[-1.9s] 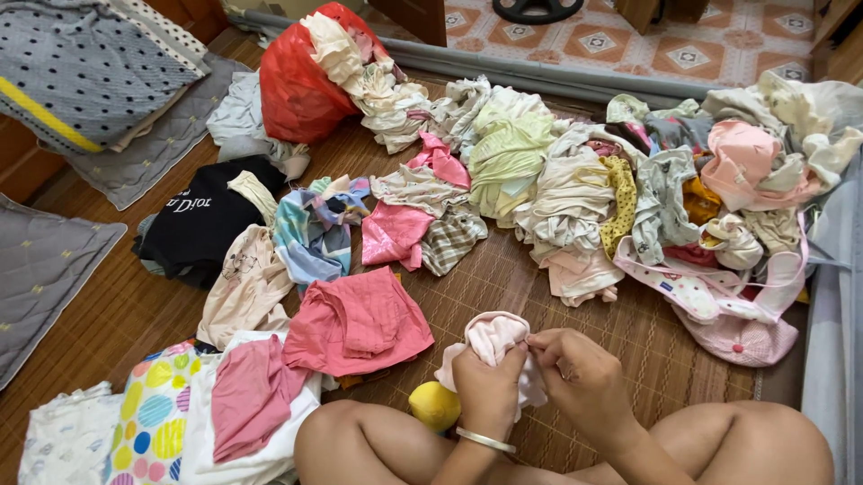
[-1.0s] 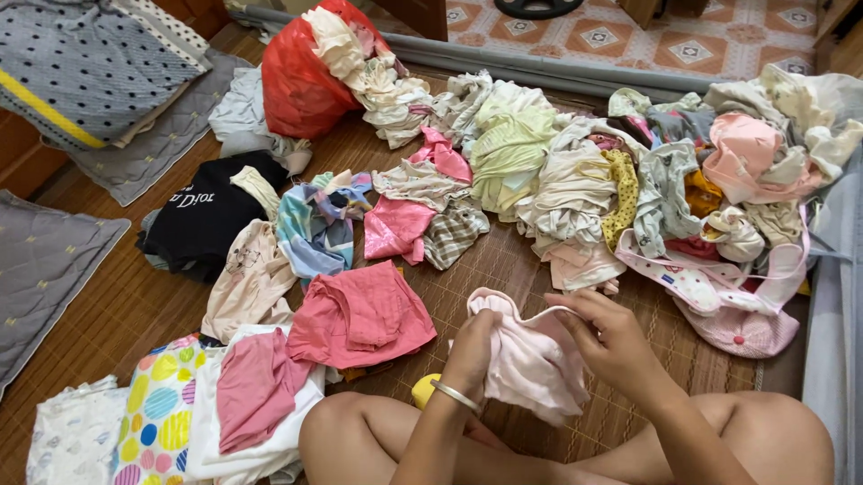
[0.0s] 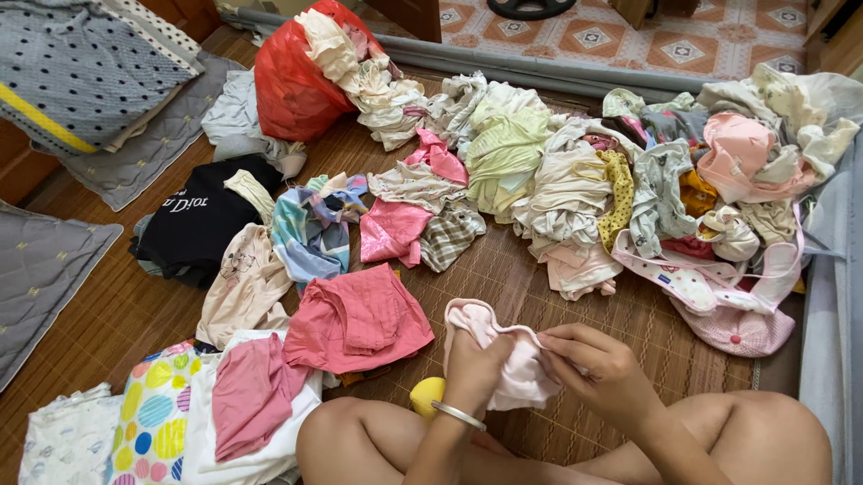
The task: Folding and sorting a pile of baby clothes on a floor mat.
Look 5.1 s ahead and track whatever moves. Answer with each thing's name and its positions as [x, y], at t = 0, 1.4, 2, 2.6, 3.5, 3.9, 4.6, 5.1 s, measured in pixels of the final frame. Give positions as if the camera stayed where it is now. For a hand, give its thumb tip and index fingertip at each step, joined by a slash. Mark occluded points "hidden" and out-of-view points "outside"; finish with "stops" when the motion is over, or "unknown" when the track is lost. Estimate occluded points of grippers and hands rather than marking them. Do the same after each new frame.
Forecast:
pale pink baby shirt: [512, 361] [494, 351] [546, 393] [521, 363] [509, 357] [507, 348] stops
left hand: [509, 339]/[509, 329] [479, 322]/[482, 319] [555, 378]/[555, 368] [527, 349]/[529, 328] [508, 334]/[512, 324] [513, 321]/[512, 312] [519, 314]/[520, 306] [520, 318]/[515, 305]
right hand: [545, 358]/[539, 338] [546, 341]/[536, 324] [566, 319]/[561, 303] [557, 325]/[558, 314] [535, 339]/[533, 325] [530, 328]/[526, 313] [533, 316]/[533, 302] [530, 324]/[531, 312]

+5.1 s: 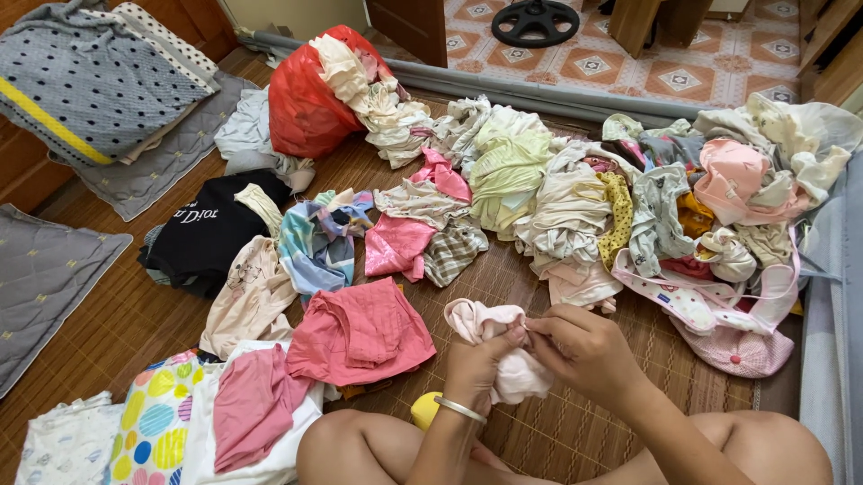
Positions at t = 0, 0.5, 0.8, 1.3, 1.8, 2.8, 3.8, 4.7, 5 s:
pale pink baby shirt: [510, 356] [509, 359] [506, 357] [519, 345] [531, 364] [502, 329] [532, 287] [537, 316] [519, 329]
left hand: [521, 332]/[517, 319] [521, 337]/[521, 325] [520, 332]/[522, 323] [506, 315]/[510, 305] [523, 327]/[533, 322] [468, 310]/[472, 297] [452, 265]/[448, 256] [420, 293]/[440, 287] [422, 285]/[415, 267]
right hand: [531, 337]/[532, 326] [538, 357]/[532, 333] [534, 359]/[529, 331] [566, 328]/[561, 306] [589, 320]/[587, 308] [536, 319]/[544, 309] [600, 237]/[606, 211] [586, 273]/[587, 257] [529, 262]/[525, 246]

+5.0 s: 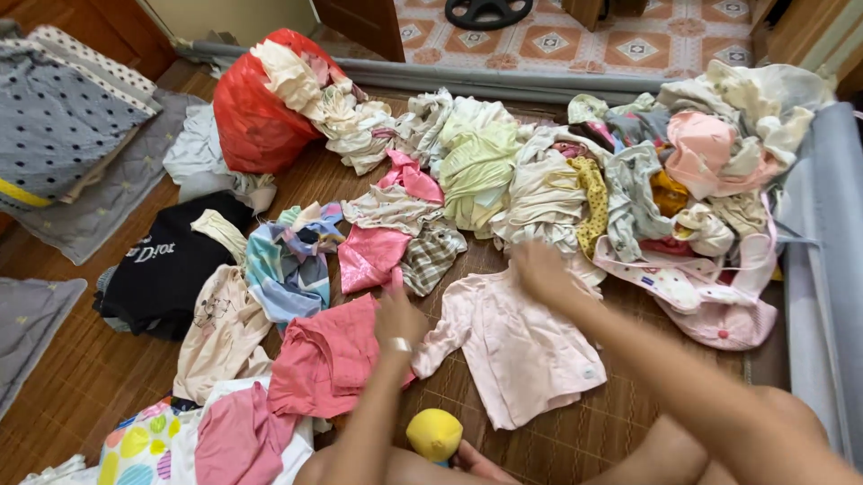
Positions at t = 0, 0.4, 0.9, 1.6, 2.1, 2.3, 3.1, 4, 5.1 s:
pale pink baby shirt: [519, 344] [517, 338] [527, 332] [517, 345] [522, 341] [526, 334] [338, 360] stops
shiny bright pink baby shirt: [374, 253] [374, 253] [374, 253] [374, 253] [374, 253] [374, 253] [374, 253] [459, 307] [625, 288]
cream printed baby garment: [391, 210] [391, 210] [391, 210] [391, 210] [391, 210] [391, 210] [391, 210] [429, 278] [458, 304]
left hand: [412, 309]/[402, 292] [423, 358]/[406, 356] [483, 283]/[484, 290] [487, 398]/[455, 386] [452, 345]/[448, 344] [491, 354]/[476, 355] [371, 395]/[377, 391] [447, 410]/[443, 400] [562, 313]/[566, 291]
right hand: [520, 271]/[514, 254] [593, 324]/[622, 315] [613, 256]/[624, 254] [574, 371]/[590, 376] [597, 311]/[595, 325] [565, 337]/[575, 348] [363, 300]/[374, 280] [497, 331]/[503, 319] [688, 156]/[657, 167]

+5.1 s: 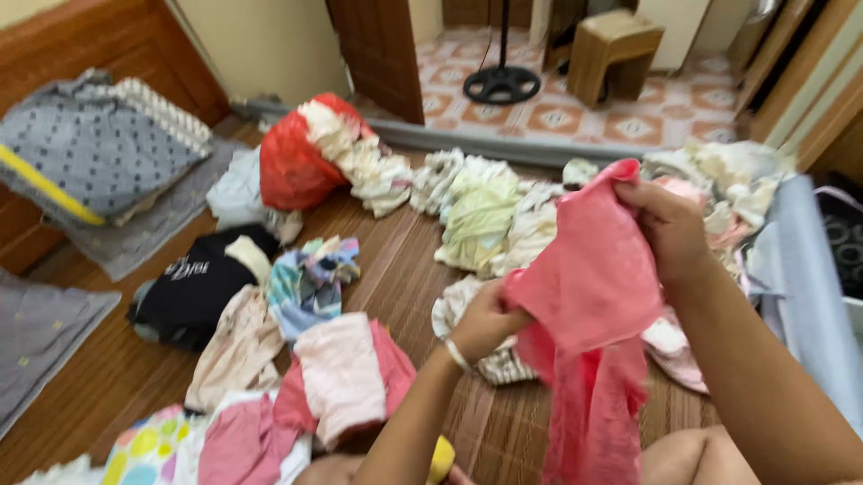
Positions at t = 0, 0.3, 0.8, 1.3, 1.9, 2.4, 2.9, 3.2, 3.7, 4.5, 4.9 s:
shiny bright pink baby shirt: [591, 296] [545, 273] [478, 275] [481, 245] [492, 245] [489, 259] [413, 380] [351, 433] [206, 453] [218, 455] [218, 455]
cream printed baby garment: [461, 307] [461, 307] [461, 307] [461, 307] [461, 307] [461, 307] [461, 307] [461, 307] [461, 307] [463, 309] [498, 333]
left hand: [535, 311]/[540, 295] [510, 244]/[503, 229] [410, 209]/[415, 193] [408, 200]/[425, 197] [445, 192]/[426, 210] [480, 193]/[476, 179] [367, 259]/[394, 241] [359, 413]/[373, 383] [243, 451]/[193, 439] [349, 401]/[325, 377] [487, 367]/[463, 334]
right hand: [628, 184]/[608, 192] [640, 219]/[624, 229] [546, 225]/[545, 230] [549, 202]/[537, 206] [541, 190]/[554, 191] [502, 264]/[499, 241] [435, 380]/[427, 355] [369, 394]/[368, 387] [405, 395]/[398, 384] [483, 356]/[482, 336] [518, 287]/[515, 277]

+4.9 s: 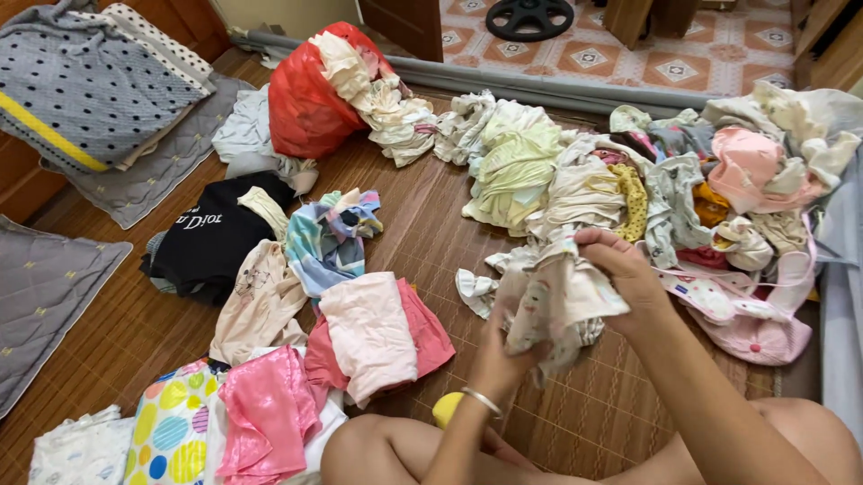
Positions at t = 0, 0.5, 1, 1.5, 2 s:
cream printed baby garment: [556, 303] [529, 374] [579, 289] [364, 323] [274, 409]
plaid baby bloomers: [573, 330] [573, 330] [573, 330] [573, 330] [534, 298]
left hand: [538, 337]/[507, 299] [546, 299]/[541, 287] [510, 273]/[507, 276] [326, 343]/[295, 323] [295, 459]/outside
right hand: [580, 251]/[576, 240] [553, 358]/[538, 277] [559, 318]/[571, 323] [498, 379]/[483, 346] [574, 367]/[561, 336]

